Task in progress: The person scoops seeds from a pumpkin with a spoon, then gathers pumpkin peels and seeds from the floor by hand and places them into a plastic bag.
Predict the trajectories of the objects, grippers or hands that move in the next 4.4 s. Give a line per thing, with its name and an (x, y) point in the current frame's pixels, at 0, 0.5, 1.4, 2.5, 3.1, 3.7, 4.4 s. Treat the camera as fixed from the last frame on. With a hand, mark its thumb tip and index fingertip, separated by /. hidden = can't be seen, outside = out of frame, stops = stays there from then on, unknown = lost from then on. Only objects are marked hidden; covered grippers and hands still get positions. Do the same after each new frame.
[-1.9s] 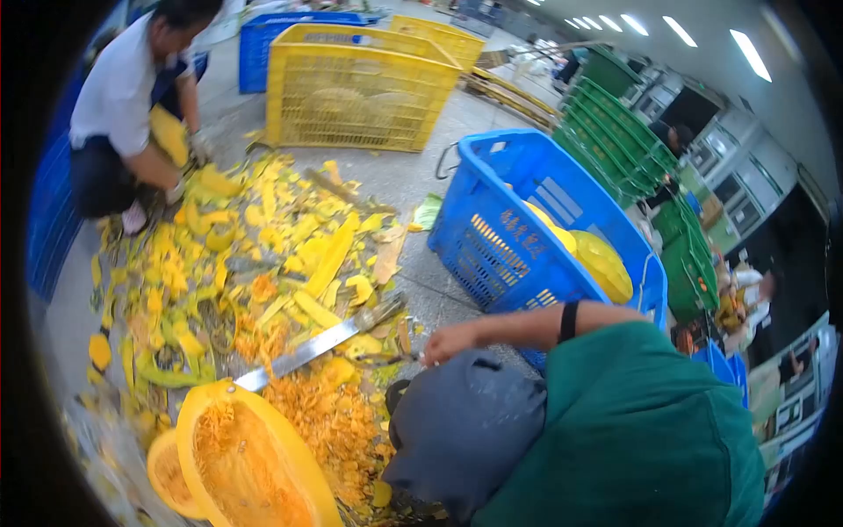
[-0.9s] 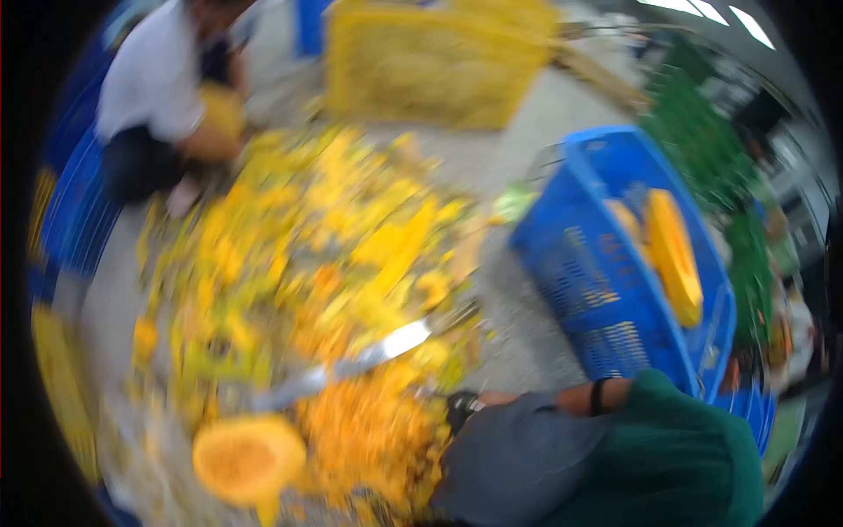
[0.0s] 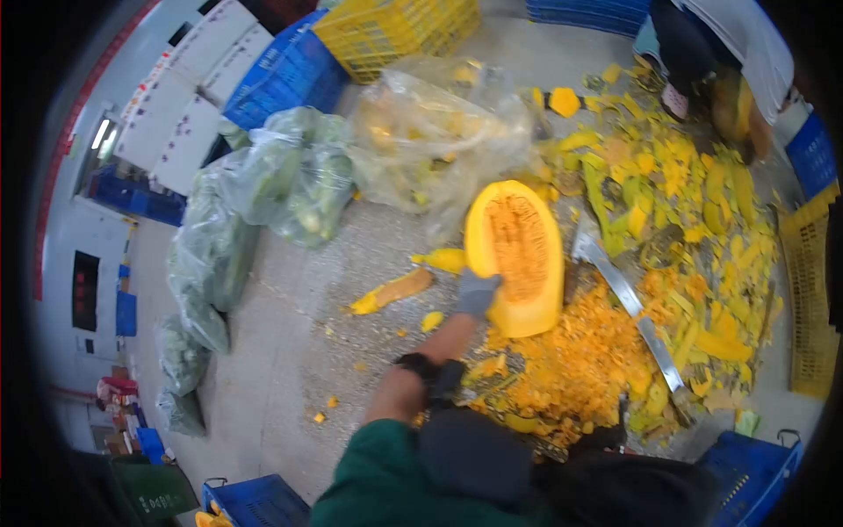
peeled pumpkin half: (515, 258) (454, 327) (483, 330) (525, 308) (544, 324) (523, 329) (534, 333)
metal loop seed scoop: (623, 415) (675, 389) (613, 368) (519, 366) (543, 354) (516, 353) (518, 350)
left hand: (500, 276)/(479, 270) (424, 338)/(428, 332) (439, 298)/(440, 274) (450, 325)/(428, 289) (470, 336)/(450, 297) (449, 328)/(437, 293) (469, 322)/(455, 293)
right hand: (649, 430)/(651, 433) (667, 394)/(670, 393) (625, 399)/(640, 392) (537, 373)/(536, 375) (563, 383)/(559, 364) (552, 380)/(544, 364) (551, 373)/(537, 359)

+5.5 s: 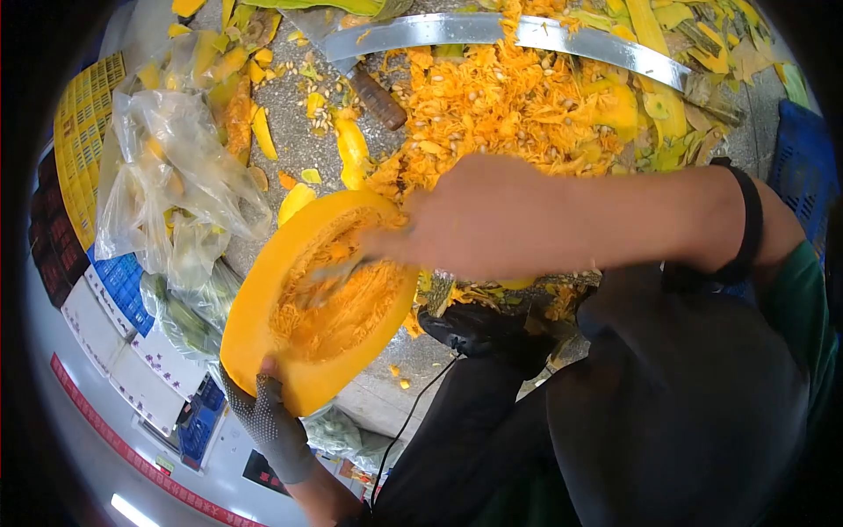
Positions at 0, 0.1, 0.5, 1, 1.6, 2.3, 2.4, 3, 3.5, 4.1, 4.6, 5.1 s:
peeled pumpkin half: (320, 299) (316, 299) (317, 299) (317, 295) (322, 300) (313, 297) (313, 296) (319, 297) (311, 302) (306, 287) (315, 293) (284, 304)
metal loop seed scoop: (340, 273) (320, 288) (359, 239) (331, 260) (386, 239) (374, 218) (386, 223) (406, 208) (399, 244) (353, 242) (363, 257) (353, 272)
left hand: (262, 360)/(238, 340) (260, 356)/(236, 336) (260, 355)/(232, 334) (257, 352)/(231, 332) (257, 357)/(230, 336) (250, 347)/(227, 326) (248, 346)/(227, 327) (255, 340)/(230, 317) (262, 329)/(217, 309) (252, 306)/(206, 292) (263, 315)/(211, 300) (249, 341)/(202, 330)
right hand: (429, 242)/(376, 238) (417, 243)/(364, 240) (414, 244)/(368, 242) (398, 245)/(356, 248) (443, 241)/(419, 227) (438, 214)/(389, 201) (450, 218)/(403, 207) (465, 205)/(424, 196) (455, 235)/(424, 217) (436, 229)/(393, 209) (463, 255)/(428, 234) (426, 285)/(394, 254)

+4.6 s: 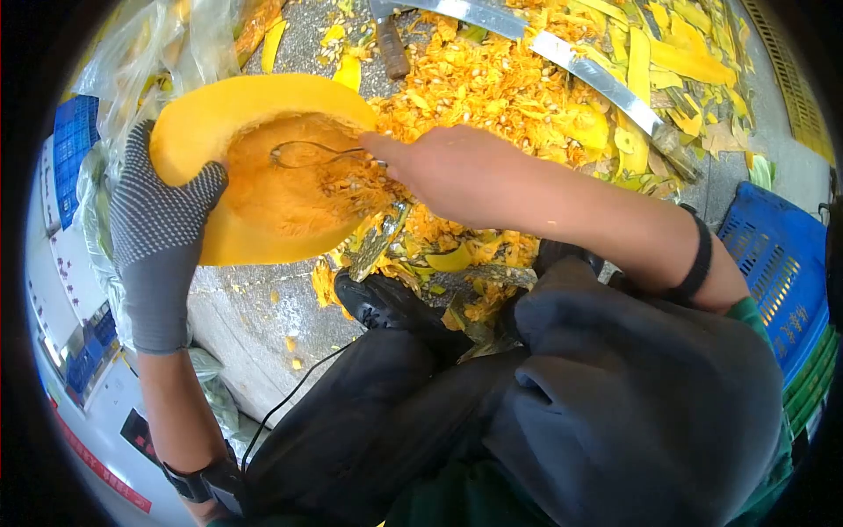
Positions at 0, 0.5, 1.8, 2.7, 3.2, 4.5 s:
peeled pumpkin half: (267, 169) (234, 162) (251, 151) (253, 152) (256, 151) (240, 159)
metal loop seed scoop: (329, 154) (315, 160) (363, 159) (350, 149) (366, 175) (385, 111)
left hand: (206, 165)/(165, 129) (180, 180)/(142, 147) (193, 169)/(158, 118) (190, 174)/(145, 127) (192, 171)/(148, 123) (174, 184)/(144, 159)
right hand: (427, 183)/(399, 158) (383, 198)/(360, 164) (434, 187)/(386, 153) (420, 183)/(395, 154) (454, 214)/(411, 172) (461, 132)/(421, 111)

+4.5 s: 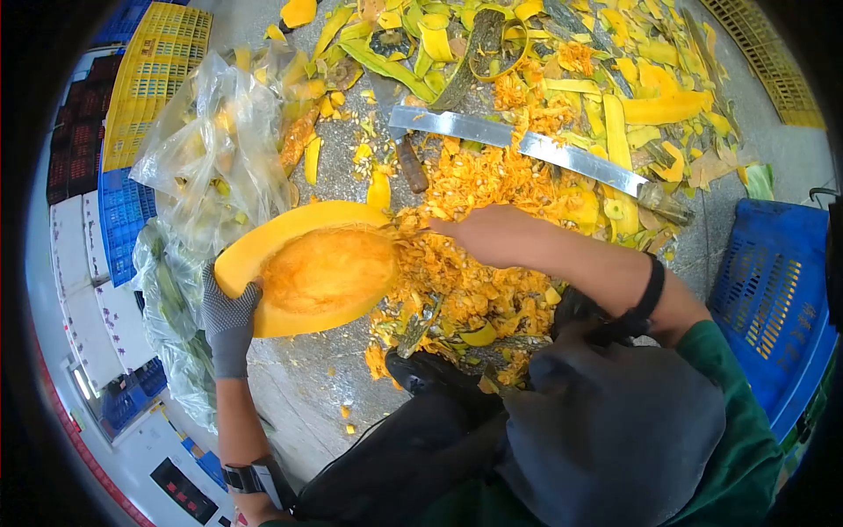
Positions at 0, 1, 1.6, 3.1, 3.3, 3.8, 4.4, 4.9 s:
peeled pumpkin half: (307, 269) (366, 299) (344, 256) (590, 127) (817, 218) (823, 303) stops
metal loop seed scoop: (411, 231) (511, 298) (526, 222) (604, 291) (599, 288) (585, 282) (544, 248) (479, 310)
left hand: (253, 283)/(223, 260) (344, 312)/(335, 289) (301, 282)/(285, 261) (692, 183)/(672, 100) unknown
right hand: (469, 242)/(438, 226) (547, 310)/(521, 290) (559, 260)/(545, 202) (603, 330)/(596, 302) (619, 358)/(610, 331) (590, 307)/(583, 277) (583, 282)/(574, 265) (515, 311)/(516, 322)

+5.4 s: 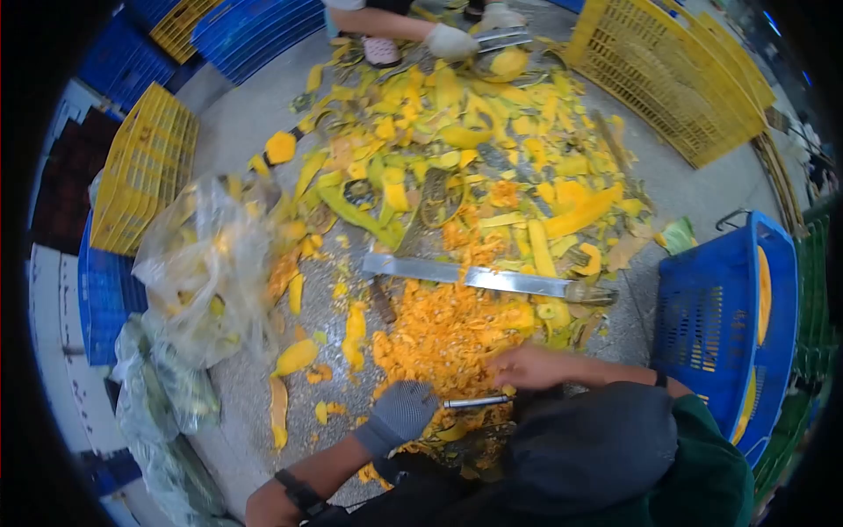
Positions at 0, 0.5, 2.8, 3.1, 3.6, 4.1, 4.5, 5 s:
metal loop seed scoop: (458, 403) (348, 387) (355, 383) (342, 370) (467, 402) (505, 312) (543, 301) (531, 304)
long steel knife: (487, 279) (487, 274) (649, 319) (649, 319) (649, 319) (649, 319) (649, 319) hidden
left hand: (430, 411)/(428, 399) (329, 399)/(328, 389) (325, 400)/(327, 391) (325, 392)/(318, 381) (435, 409)/(443, 396) (396, 386)/(391, 361) (366, 400)/(349, 387) (241, 293)/(227, 295)
right hand: (502, 376)/(500, 366) (592, 303)/(590, 270) (589, 363)/(594, 339) (549, 374)/(542, 354) (487, 414)/(478, 398) (535, 345)/(539, 336) (586, 335)/(592, 329) (514, 355)/(508, 333)

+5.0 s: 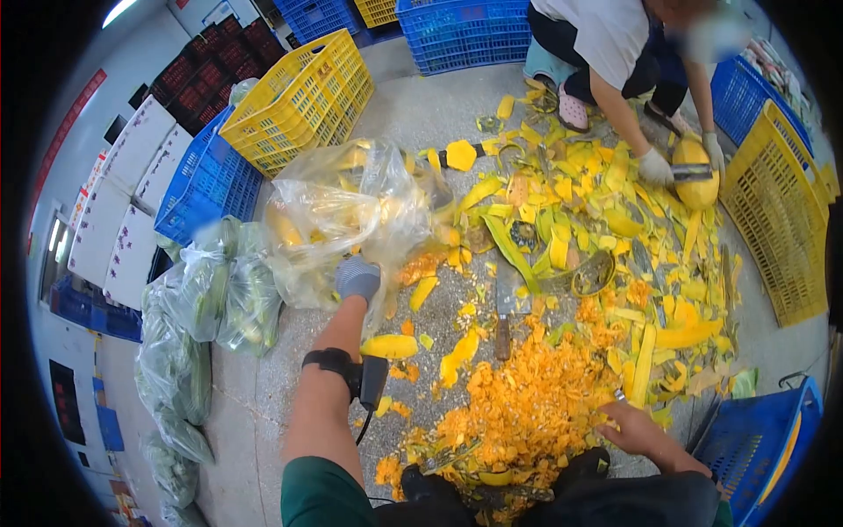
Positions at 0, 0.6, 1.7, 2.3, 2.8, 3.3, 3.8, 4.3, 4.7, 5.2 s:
metal loop seed scoop: (619, 395) (627, 413) stops
clear plastic bag of peels: (349, 221) (339, 254) (363, 264) (401, 254) (344, 250) (361, 256) (369, 223) (327, 244) (327, 247) (349, 251)
left hand: (377, 264)/(359, 258) (465, 293)/(454, 274) (191, 312)/(203, 293) (357, 284)/(362, 273) (329, 319)/(332, 284) (366, 290)/(363, 268) (302, 179)/(291, 160) (298, 255)/(298, 234) (290, 296)/(279, 296) (324, 324)/(320, 294)
right hand: (602, 430)/(603, 410) (454, 357)/(451, 329) (627, 180)/(628, 201) (548, 279)/(538, 221) (417, 306)/(406, 281) (436, 296)/(441, 283) (485, 179)/(472, 161) (396, 207)/(397, 195) (390, 205)/(395, 178) (467, 276)/(473, 257)

